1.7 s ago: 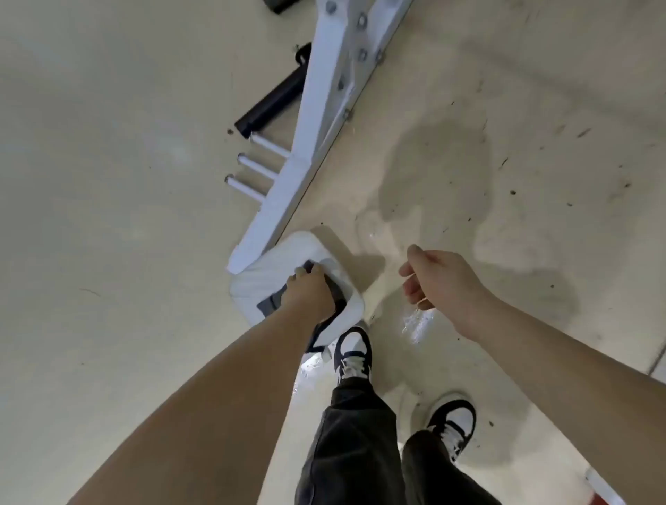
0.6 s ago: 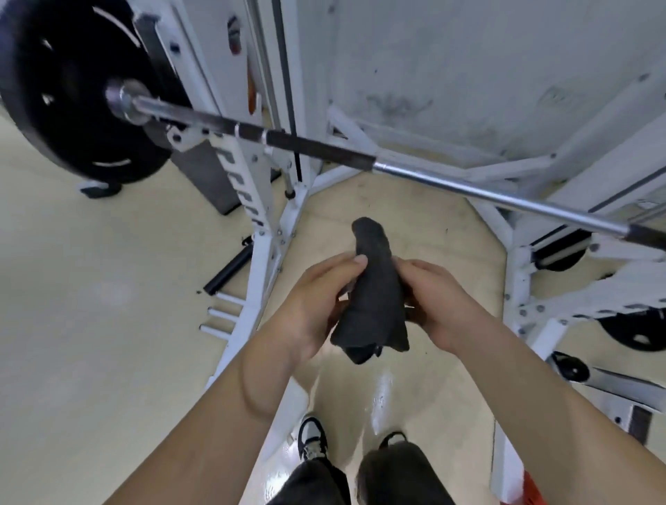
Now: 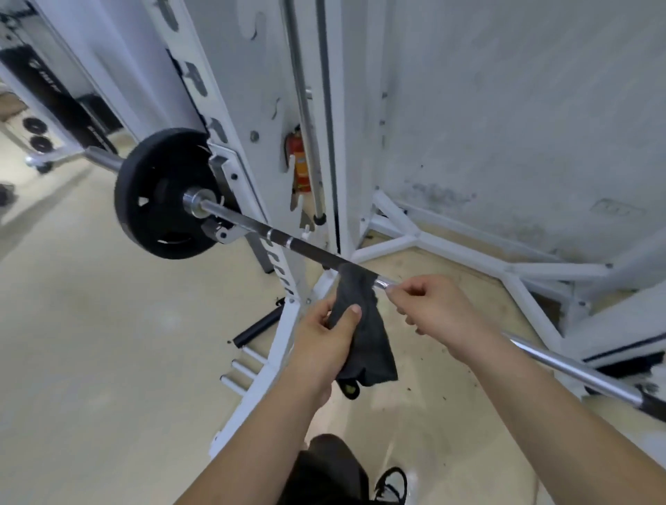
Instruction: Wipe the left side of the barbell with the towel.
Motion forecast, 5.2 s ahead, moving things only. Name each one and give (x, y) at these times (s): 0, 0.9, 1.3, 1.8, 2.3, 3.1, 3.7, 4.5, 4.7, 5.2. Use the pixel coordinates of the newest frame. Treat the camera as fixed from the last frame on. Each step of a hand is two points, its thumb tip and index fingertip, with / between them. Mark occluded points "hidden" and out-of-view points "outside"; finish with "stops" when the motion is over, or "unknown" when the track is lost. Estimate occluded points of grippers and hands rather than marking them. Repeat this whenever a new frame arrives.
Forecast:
dark gray towel: (363, 328) (288, 223) (269, 216) (203, 194) (213, 195) (216, 200) (255, 216) (262, 220) (253, 211) (250, 256)
left hand: (348, 301)/(350, 297) (281, 239)/(285, 224) (261, 237)/(265, 220) (201, 209)/(200, 200) (207, 209)/(212, 206) (207, 211)/(214, 204) (256, 243)/(264, 227) (255, 246)/(260, 230) (245, 234)/(246, 219) (238, 245)/(248, 244)
right hand: (385, 282)/(393, 304) (315, 217)/(317, 227) (297, 209)/(299, 220) (250, 226)/(263, 226) (253, 226)/(262, 228) (250, 226)/(267, 227) (278, 238)/(288, 240) stops

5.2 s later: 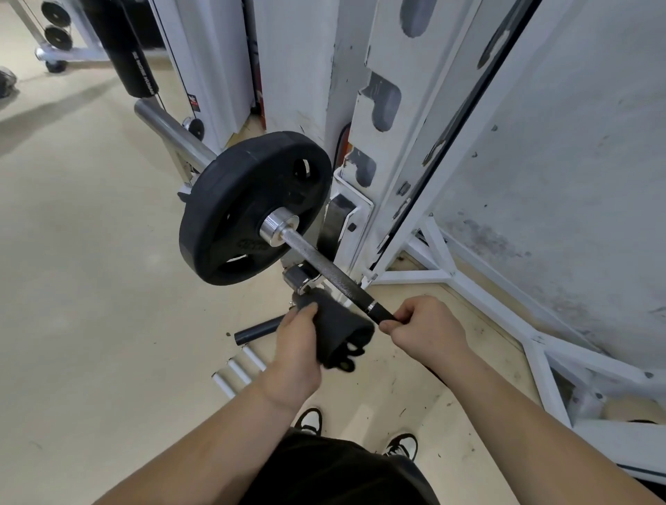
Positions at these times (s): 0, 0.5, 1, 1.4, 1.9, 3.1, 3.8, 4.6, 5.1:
dark gray towel: (337, 329) (367, 335) (377, 366) (370, 285) (395, 309) (472, 372) (477, 364) (444, 351) (376, 403)
left hand: (325, 310)/(336, 308) (353, 332)/(369, 312) (361, 348)/(381, 337) (372, 316)/(375, 288) (395, 341)/(401, 320) (455, 402)/(478, 374) (468, 412)/(481, 375) (435, 389)/(446, 352) (361, 388)/(363, 377)
right hand: (383, 324)/(397, 329) (389, 325)/(397, 331) (385, 322)/(396, 328) (398, 334)/(419, 346) (423, 364)/(435, 348) (540, 417)/(510, 390) (531, 441)/(530, 444) (553, 431)/(527, 400) (493, 399)/(488, 400)

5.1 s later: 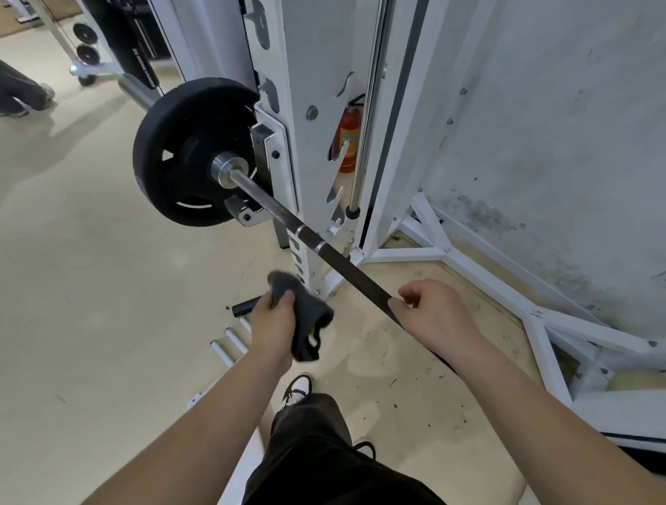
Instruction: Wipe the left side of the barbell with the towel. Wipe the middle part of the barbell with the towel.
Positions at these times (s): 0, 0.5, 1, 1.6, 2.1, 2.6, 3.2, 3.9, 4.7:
dark gray towel: (305, 314) (325, 291) (338, 294) (358, 249) (428, 315) (451, 329) (515, 397) (427, 394) (513, 447)
left hand: (289, 299)/(295, 293) (318, 270)/(319, 260) (335, 287)/(344, 283) (366, 268)/(368, 258) (426, 345)/(433, 322) (440, 347)/(452, 323) (498, 437)/(515, 405) (420, 378)/(412, 361) (514, 402)/(507, 390)
right hand: (396, 297)/(396, 301) (389, 300)/(393, 314) (390, 300)/(394, 313) (444, 325)/(445, 337) (498, 371)/(488, 377) (509, 404)/(516, 382) (561, 460)/(575, 425) (533, 430)/(528, 413) (585, 431)/(561, 403)

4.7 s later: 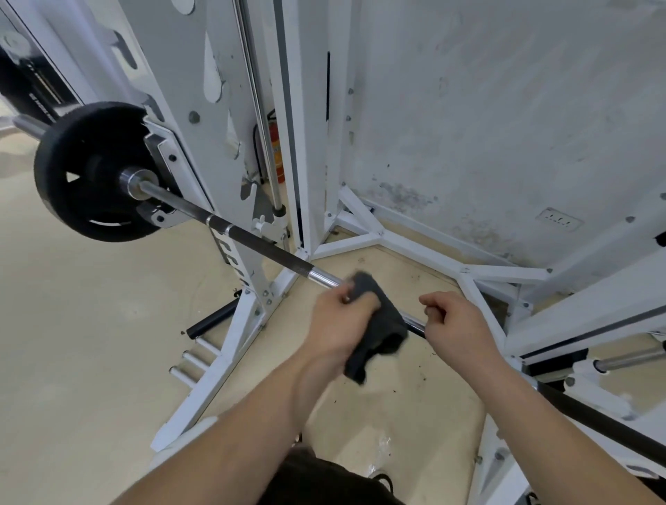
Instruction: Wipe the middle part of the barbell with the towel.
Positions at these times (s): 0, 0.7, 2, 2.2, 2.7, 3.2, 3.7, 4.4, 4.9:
dark gray towel: (376, 326) (419, 309) (461, 329) (537, 369) (543, 378) (559, 379) (502, 354) (411, 326) (521, 360)
left hand: (369, 293)/(367, 288) (395, 315)/(406, 283) (455, 340)/(451, 320) (523, 392)/(528, 365) (510, 401)/(534, 380) (543, 400)/(534, 378) (489, 390)/(491, 360) (406, 310)/(404, 314) (506, 383)/(505, 360)
right hand: (436, 309)/(421, 297) (468, 340)/(467, 324) (568, 406)/(558, 402) (571, 407)/(564, 405) (573, 405)/(565, 403) (574, 404)/(568, 404) (562, 405)/(552, 392) (485, 343)/(478, 337) (541, 415)/(547, 388)

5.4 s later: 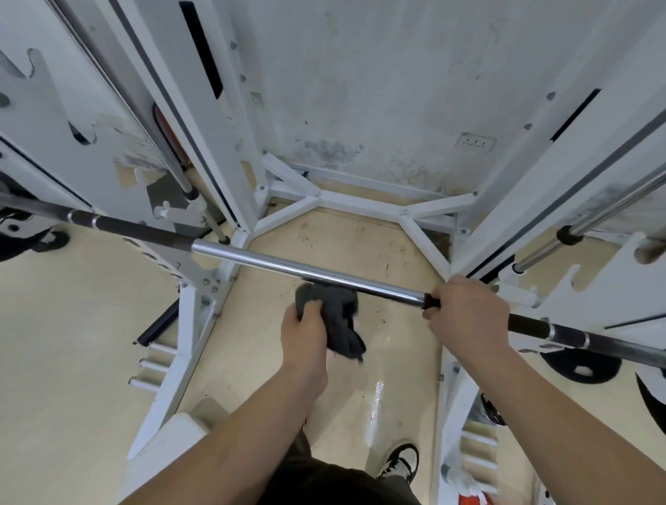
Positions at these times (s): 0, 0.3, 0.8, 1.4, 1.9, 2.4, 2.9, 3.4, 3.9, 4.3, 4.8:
dark gray towel: (336, 317) (423, 334) (477, 328) (548, 313) (572, 316) (563, 325) (577, 329) (474, 391) (536, 356) (503, 335) (602, 368)
left hand: (322, 308)/(327, 306) (408, 324)/(417, 317) (466, 296)/(471, 297) (518, 326)/(523, 312) (539, 342)/(552, 321) (515, 342)/(538, 329) (539, 354)/(561, 343) (453, 365)/(442, 364) (530, 343)/(510, 337) (515, 333)/(490, 321) (608, 361)/(588, 340)
right hand: (430, 303)/(436, 305) (448, 309)/(434, 301) (523, 323)/(515, 299) (588, 358)/(585, 361) (591, 340)/(583, 335) (601, 345)/(582, 336) (601, 341)/(588, 342) (595, 340)/(583, 339) (583, 337)/(578, 335) (585, 336)/(581, 334) (660, 362)/(638, 355)

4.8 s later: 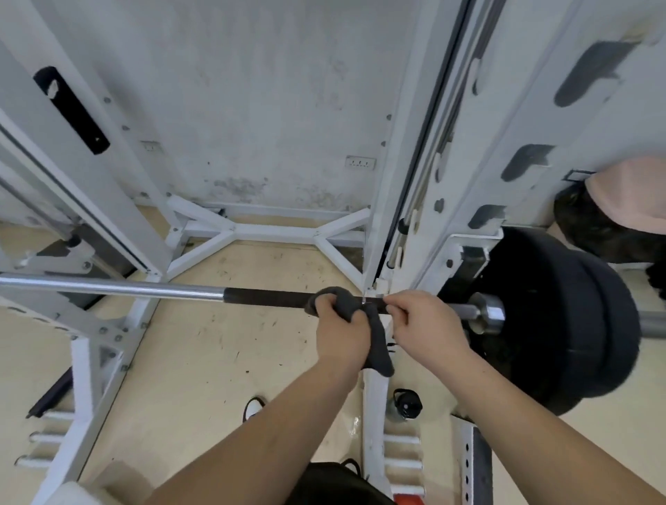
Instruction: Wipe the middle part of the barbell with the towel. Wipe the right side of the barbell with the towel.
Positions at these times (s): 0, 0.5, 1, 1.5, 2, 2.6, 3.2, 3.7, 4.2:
dark gray towel: (360, 322) (380, 289) (417, 294) (414, 303) (451, 314) (457, 291) (432, 313) (454, 305) (431, 302)
left hand: (361, 314)/(350, 300) (378, 326)/(384, 289) (391, 319)/(407, 297) (372, 332)/(388, 314) (448, 333)/(447, 299) (467, 334)/(464, 309) (424, 324)/(421, 313) (465, 334)/(454, 310) (430, 330)/(466, 314)
right hand: (398, 307)/(389, 306) (451, 343)/(443, 323) (457, 341)/(440, 325) (456, 341)/(447, 337) (555, 279)/(579, 260) (548, 259)/(568, 249) (549, 263)/(570, 256) (549, 264)/(574, 250) (551, 266)/(578, 250)

